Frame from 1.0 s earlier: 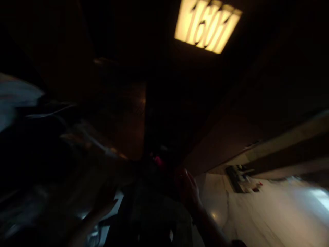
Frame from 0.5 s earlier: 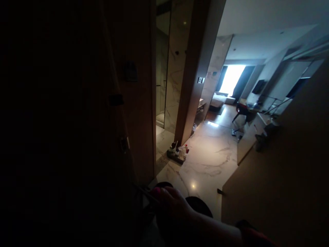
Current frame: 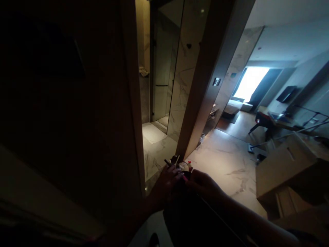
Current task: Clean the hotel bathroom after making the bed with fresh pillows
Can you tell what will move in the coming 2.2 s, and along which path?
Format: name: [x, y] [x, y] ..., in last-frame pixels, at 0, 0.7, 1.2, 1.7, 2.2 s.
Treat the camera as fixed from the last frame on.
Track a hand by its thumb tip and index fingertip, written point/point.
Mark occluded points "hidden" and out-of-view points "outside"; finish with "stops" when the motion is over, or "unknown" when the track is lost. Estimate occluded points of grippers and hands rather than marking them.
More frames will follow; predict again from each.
dark cleaning bag with pink and teal cloths: [188, 216] [168, 124] [148, 115] [131, 108] [117, 108]
left hand: [180, 192]/[182, 176] [158, 118]/[154, 117] [151, 115]/[149, 114] [127, 109]/[126, 108] [115, 110]/[113, 111]
right hand: [183, 181]/[192, 185] [160, 111]/[162, 114] [139, 104]/[141, 106] [121, 97]/[121, 99] [105, 98]/[106, 100]

